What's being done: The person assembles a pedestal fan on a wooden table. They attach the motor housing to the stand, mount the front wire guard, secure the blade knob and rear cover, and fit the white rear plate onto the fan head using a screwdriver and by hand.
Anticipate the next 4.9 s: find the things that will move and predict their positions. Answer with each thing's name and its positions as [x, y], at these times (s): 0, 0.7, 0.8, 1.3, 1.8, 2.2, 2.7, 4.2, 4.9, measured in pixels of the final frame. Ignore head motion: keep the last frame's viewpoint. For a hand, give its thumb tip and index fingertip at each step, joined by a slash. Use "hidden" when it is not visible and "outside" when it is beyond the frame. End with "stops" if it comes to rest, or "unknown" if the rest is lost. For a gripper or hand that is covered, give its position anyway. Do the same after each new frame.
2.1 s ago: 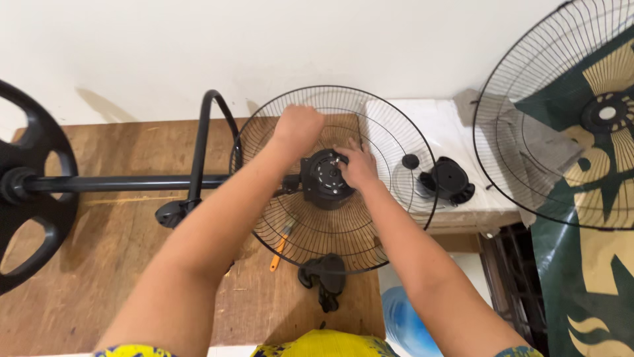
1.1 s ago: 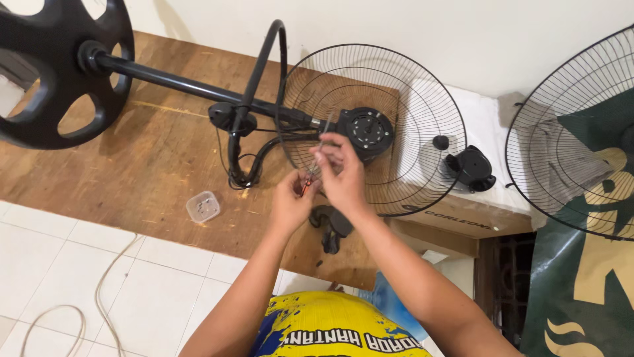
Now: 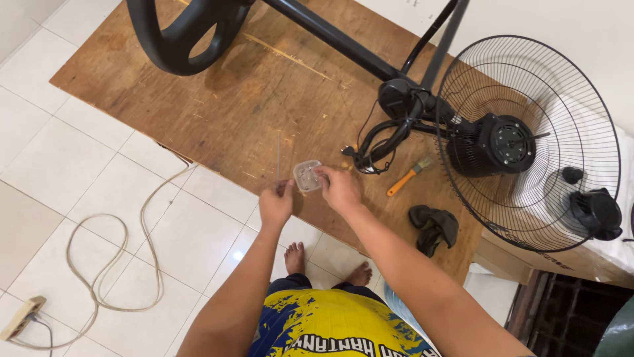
red-handled screwdriver: [278, 177] [286, 173] [289, 173] [283, 182] [380, 217] [511, 188] [506, 128] [498, 109] [527, 91]
small silver screw: hidden hidden hidden hidden [396, 213] [504, 182] [507, 146] [494, 131] [501, 131]
left hand: [291, 181]/[287, 184] [299, 184]/[295, 190] [299, 184]/[294, 189] [293, 178]/[291, 189] [390, 214]/[387, 221] [509, 197]/[485, 206] [502, 146]/[492, 145] [494, 125]/[487, 125] [535, 96]/[527, 90]
right hand: [322, 179]/[317, 170] [307, 185]/[312, 180] [305, 185]/[315, 178] [313, 185]/[312, 183] [403, 218]/[399, 215] [508, 187]/[506, 183] [509, 145]/[508, 143] [496, 131]/[496, 131] [502, 133]/[503, 130]

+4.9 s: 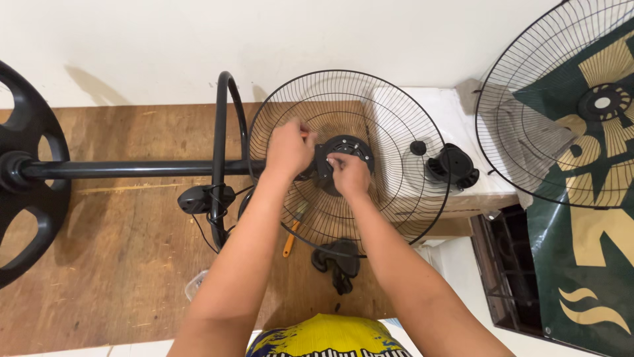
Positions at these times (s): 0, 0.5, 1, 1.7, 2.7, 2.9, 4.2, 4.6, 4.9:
red-handled screwdriver: [305, 134] [328, 138] [332, 141] hidden hidden hidden hidden hidden hidden
left hand: [313, 135]/[306, 132] [333, 138]/[326, 137] [335, 140]/[328, 138] [338, 140]/[330, 125] [340, 133]/[344, 130] [339, 122]/[332, 125] [330, 129]/[324, 130] [339, 126]/[341, 124] [335, 123]/[330, 126]
right hand: [330, 160]/[331, 156] [331, 164]/[331, 158] [331, 164]/[333, 158] [331, 163]/[332, 157] [330, 162]/[331, 157] [332, 164]/[334, 157] [333, 172]/[348, 175] stops

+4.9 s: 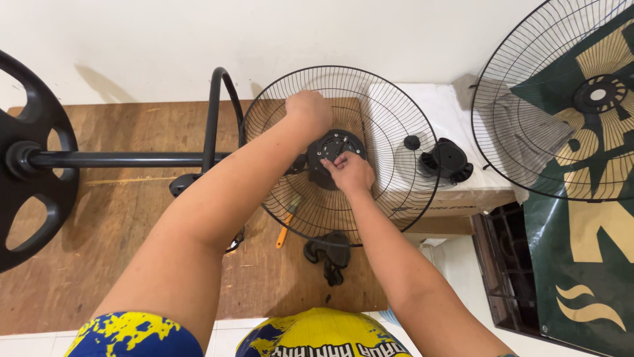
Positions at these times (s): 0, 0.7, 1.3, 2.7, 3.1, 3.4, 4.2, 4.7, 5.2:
red-handled screwdriver: hidden hidden [311, 158] [282, 265] [282, 265] [290, 268] [275, 270] stops
left hand: [322, 115]/[318, 118] [322, 118]/[322, 122] [305, 162]/[311, 152] [271, 274]/[270, 270] [269, 277]/[267, 270] [285, 278]/[281, 273] [434, 253]/[440, 231] [459, 207]/[447, 175] [453, 204]/[445, 174]
right hand: [323, 164]/[339, 168] [323, 163]/[338, 167] [332, 179]/[348, 155] [305, 276]/[307, 273] [304, 274]/[305, 272] [305, 279]/[306, 276] [453, 228]/[457, 226] [454, 172]/[474, 149] [445, 170]/[474, 138]

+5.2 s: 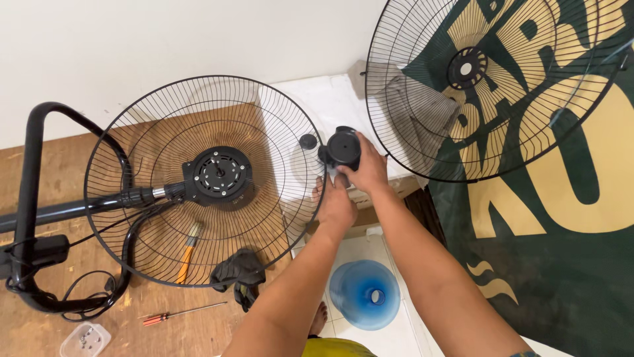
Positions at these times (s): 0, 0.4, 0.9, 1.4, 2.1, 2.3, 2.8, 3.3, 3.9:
black fan blade hub: [343, 149] [369, 130] [284, 126] [209, 141] [213, 149] [212, 151] [215, 155] [216, 161] [213, 162]
left hand: [350, 205]/[338, 174] [363, 191]/[361, 169] [237, 149]/[227, 146] [155, 140]/[170, 154] [188, 145]/[180, 142] [189, 145]/[180, 144] [190, 147]/[185, 145] [197, 156]/[190, 154] [195, 157]/[165, 153]
right hand: [339, 170]/[360, 132] [354, 154]/[392, 122] [266, 157]/[303, 108] [188, 178]/[210, 118] [193, 183]/[215, 130] [196, 184]/[220, 129] [194, 187]/[216, 130] [206, 193]/[221, 141] [208, 196]/[225, 140]

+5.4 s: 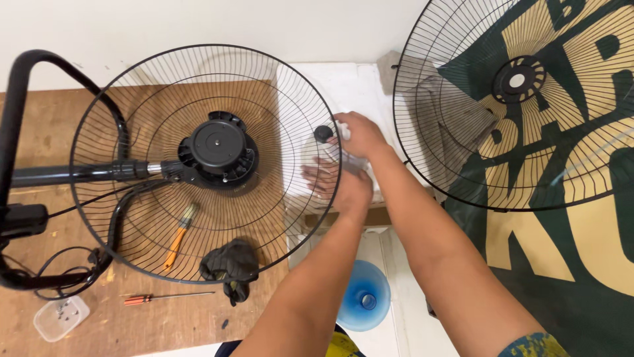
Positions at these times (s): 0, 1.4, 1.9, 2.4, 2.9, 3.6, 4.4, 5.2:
small round black knob: [323, 133] [400, 134] [310, 134] [227, 138] [222, 138] [217, 137] stops
left hand: [360, 168]/[310, 156] [384, 172]/[374, 145] [280, 175]/[263, 150] [210, 175]/[167, 143] [208, 175]/[169, 140] [209, 174]/[174, 138] [212, 175]/[180, 138] [213, 173]/[182, 137]
right hand: [331, 141]/[333, 117] [393, 141]/[401, 121] [302, 147]/[304, 122] [219, 155]/[211, 132] [217, 153]/[207, 130] [215, 154]/[202, 128] [199, 151]/[206, 101] [201, 151]/[207, 100]

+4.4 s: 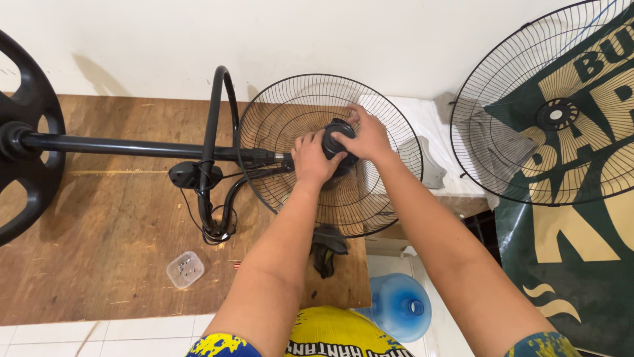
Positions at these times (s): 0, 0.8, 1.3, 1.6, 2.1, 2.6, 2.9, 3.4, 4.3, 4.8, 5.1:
translucent plastic fan blade: [423, 165] [423, 165] [423, 165] [423, 165] [423, 165] [423, 165] [423, 165] [423, 165] [421, 161] [432, 161] [456, 157]
left hand: [344, 158]/[323, 131] [343, 157]/[323, 130] [345, 156]/[320, 126] [345, 156]/[323, 126] [346, 157]/[322, 127] [345, 157]/[322, 128] [347, 155]/[323, 124] [429, 157]/[429, 139] [441, 208]/[436, 182] [460, 207]/[460, 188] [467, 207]/[467, 198]
right hand: [337, 140]/[348, 106] [336, 141]/[350, 105] [333, 142]/[347, 133] [337, 145]/[341, 130] [331, 142]/[343, 129] [333, 141]/[336, 128] [334, 142]/[338, 126] [442, 126]/[442, 129] [435, 183]/[446, 189] [460, 173]/[463, 177] [488, 166]/[487, 168]

